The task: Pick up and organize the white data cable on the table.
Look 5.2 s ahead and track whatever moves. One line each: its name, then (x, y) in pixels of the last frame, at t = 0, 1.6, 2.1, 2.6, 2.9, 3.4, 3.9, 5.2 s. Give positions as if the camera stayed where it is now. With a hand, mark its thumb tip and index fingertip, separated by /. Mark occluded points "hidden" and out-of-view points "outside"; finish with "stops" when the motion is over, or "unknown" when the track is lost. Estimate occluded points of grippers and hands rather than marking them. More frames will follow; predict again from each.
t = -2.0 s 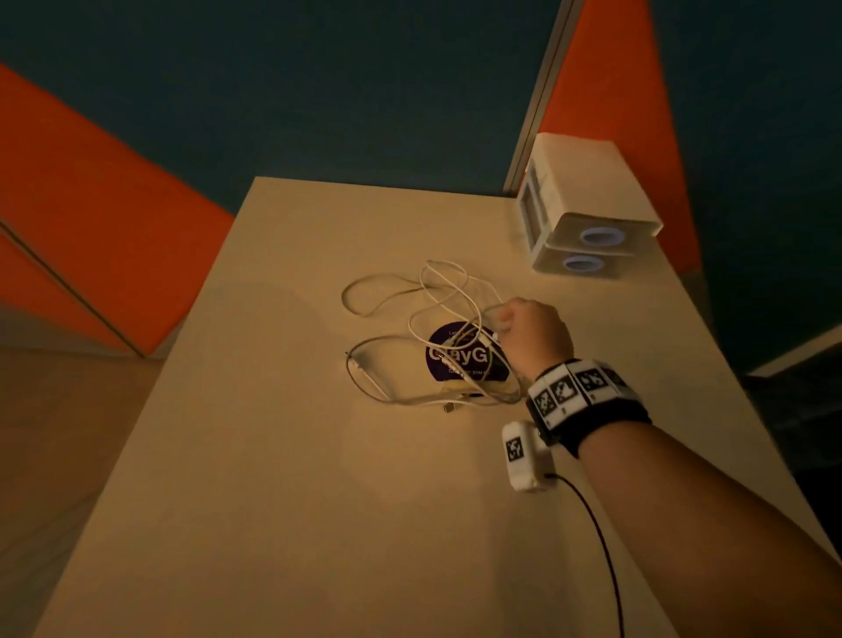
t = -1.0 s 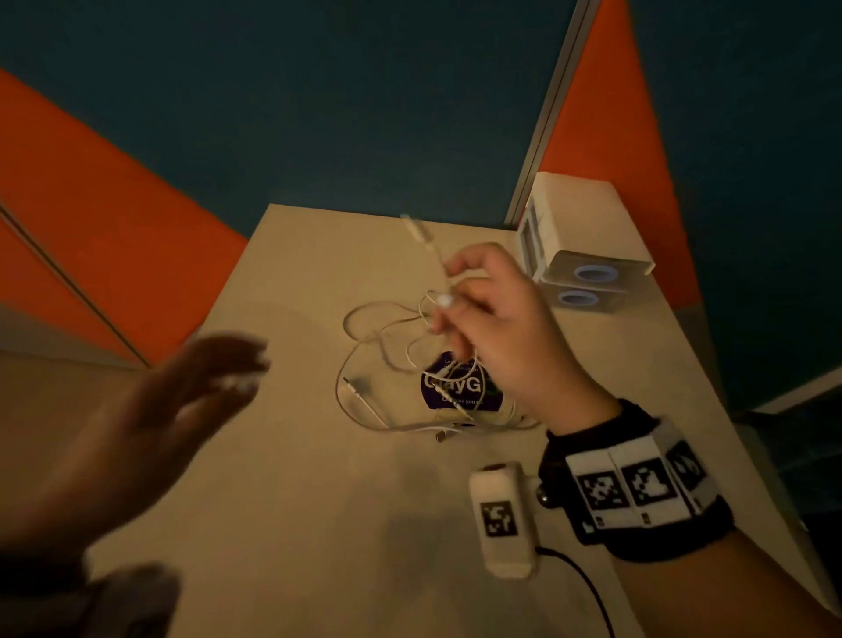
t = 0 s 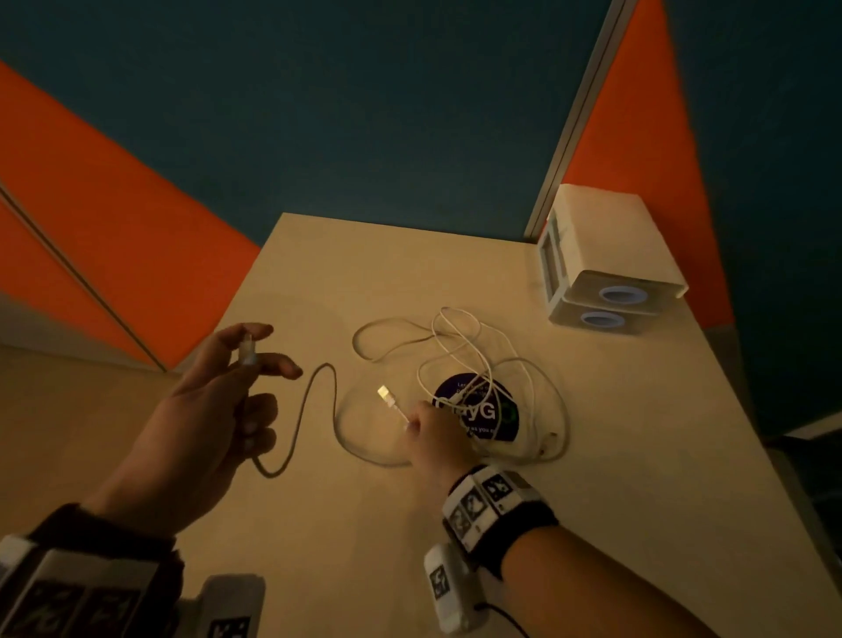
white data cables: (441, 384) (424, 396) (436, 409) (433, 413) (417, 412) (419, 415) (407, 419) (397, 422)
left hand: (256, 351)/(282, 319) (226, 256)/(246, 285) (392, 309)/(391, 313) (327, 277)/(341, 287) (280, 251)/(310, 283) (320, 285)/(335, 300) (441, 326)/(411, 297) (317, 288)/(329, 291)
right hand: (409, 421)/(407, 424) (498, 447)/(498, 449) (464, 361)/(448, 351) (443, 436)/(444, 390) (510, 458)/(534, 461) (530, 442)/(538, 443) (428, 374)/(434, 355) (455, 372)/(458, 381)

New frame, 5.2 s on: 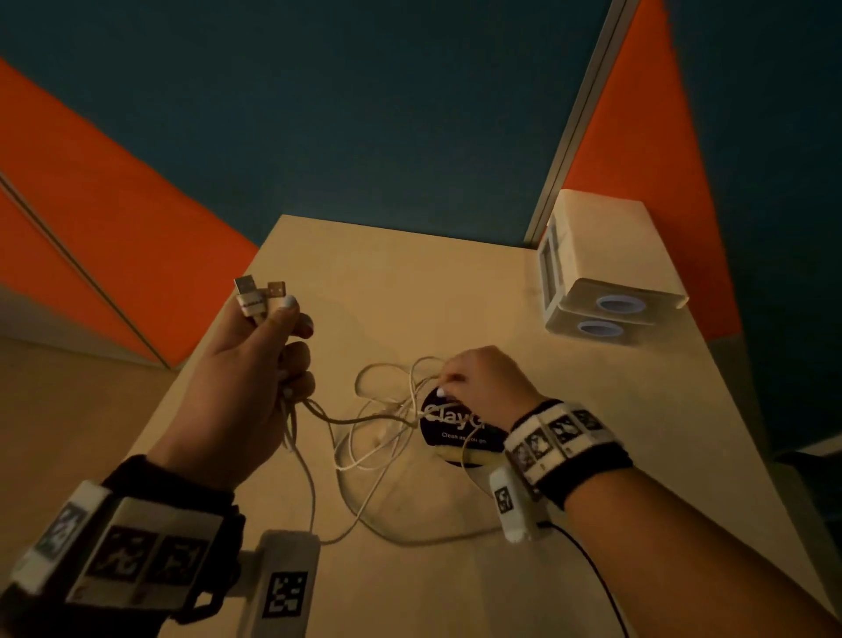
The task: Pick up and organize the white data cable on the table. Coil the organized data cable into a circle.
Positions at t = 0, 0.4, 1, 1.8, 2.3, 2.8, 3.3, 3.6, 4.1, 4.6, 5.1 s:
white data cables: (375, 431) (393, 430) (362, 425) (398, 471) (410, 466) (419, 473) (426, 467) (414, 431) (411, 398) (374, 416) (407, 435)
left hand: (289, 295)/(300, 298) (311, 297)/(323, 295) (335, 294)/(353, 300) (291, 335)/(308, 359) (227, 292)/(305, 329) (329, 303)/(343, 320) (369, 297)/(387, 314) (395, 287)/(411, 288) (336, 214)/(358, 216) (307, 195)/(316, 209) (474, 295)/(503, 356)
right hand: (441, 380)/(445, 390) (527, 353)/(528, 379) (343, 432)/(347, 427) (424, 436)/(448, 441) (473, 448)/(492, 430) (445, 451)/(452, 438) (480, 377)/(458, 355) (422, 430)/(416, 382) (424, 435)/(420, 474) (482, 499)/(473, 510) (427, 314)/(461, 309)

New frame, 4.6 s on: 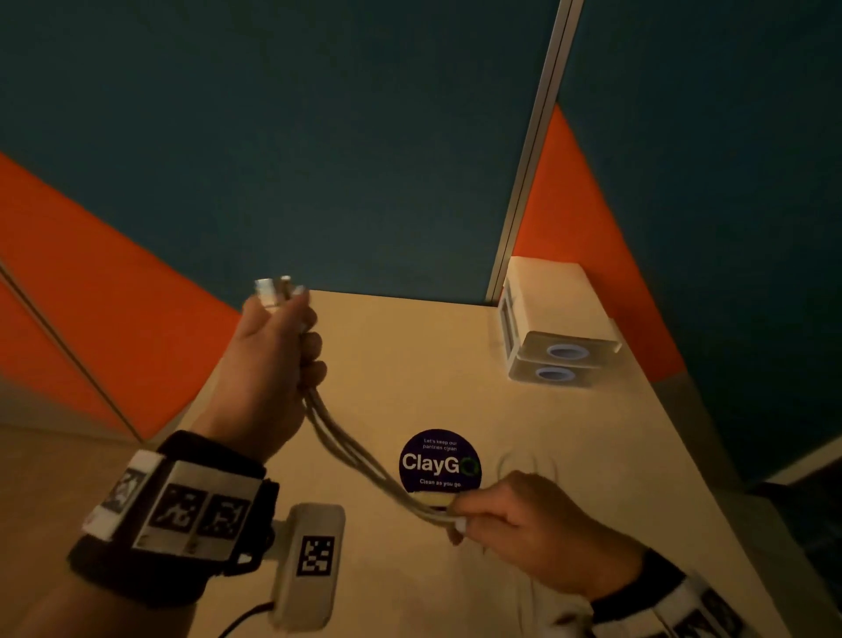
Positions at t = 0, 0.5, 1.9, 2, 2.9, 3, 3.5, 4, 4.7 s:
white data cables: (355, 454) (380, 463) (373, 395) (371, 391) (363, 348) (370, 351) (302, 325) (380, 434) (357, 387)
left hand: (300, 284)/(307, 294) (424, 352)/(453, 398) (394, 340)/(390, 368) (392, 333)/(384, 357) (369, 283)/(368, 300) (375, 287)/(372, 308) (291, 253)/(283, 266) (440, 373)/(410, 381) (378, 365)/(368, 368)
right hand: (448, 522)/(442, 535) (393, 368)/(417, 363) (380, 438)/(373, 403) (379, 435)/(370, 406) (395, 479)/(385, 422) (381, 478)/(378, 430) (433, 467)/(413, 481) (394, 437)/(380, 422) (465, 408)/(455, 448)

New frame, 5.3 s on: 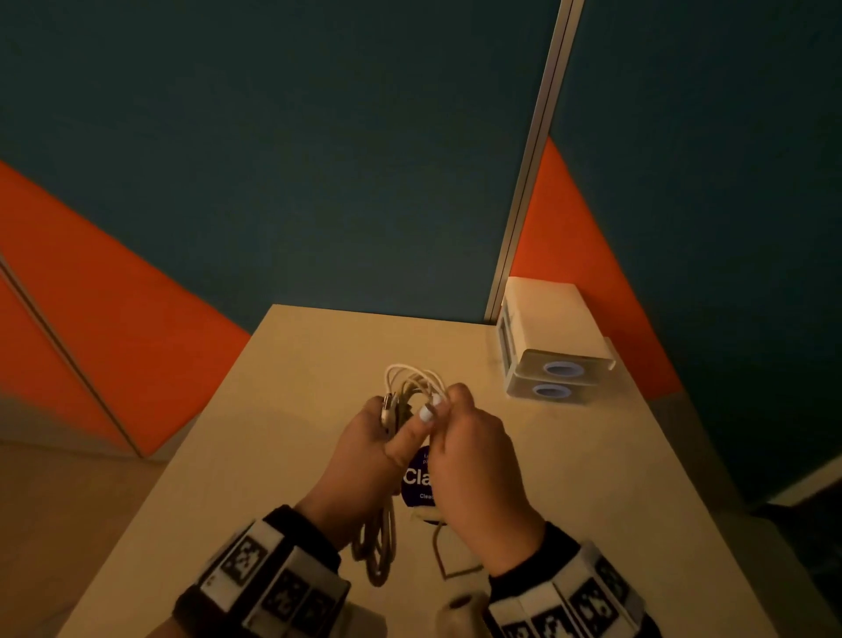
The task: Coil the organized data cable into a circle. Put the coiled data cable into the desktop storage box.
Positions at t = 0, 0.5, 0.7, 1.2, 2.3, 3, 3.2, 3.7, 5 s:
white data cables: (399, 441) (379, 419) (362, 401) (325, 396) (447, 395) (454, 454) (463, 484) (507, 464) (649, 420)
left hand: (433, 402)/(425, 415) (395, 381)/(397, 380) (370, 351)/(377, 356) (335, 333)/(327, 335) (464, 406)/(448, 392) (427, 508)/(432, 456) (409, 406)/(411, 316) (476, 432)/(502, 432) (550, 399)/(559, 403)
right hand: (424, 398)/(423, 400) (404, 442)/(400, 431) (417, 467)/(403, 473) (458, 544)/(444, 539) (389, 512)/(435, 383) (434, 484)/(417, 467) (440, 496)/(429, 498) (478, 468)/(456, 479) (630, 407)/(613, 411)

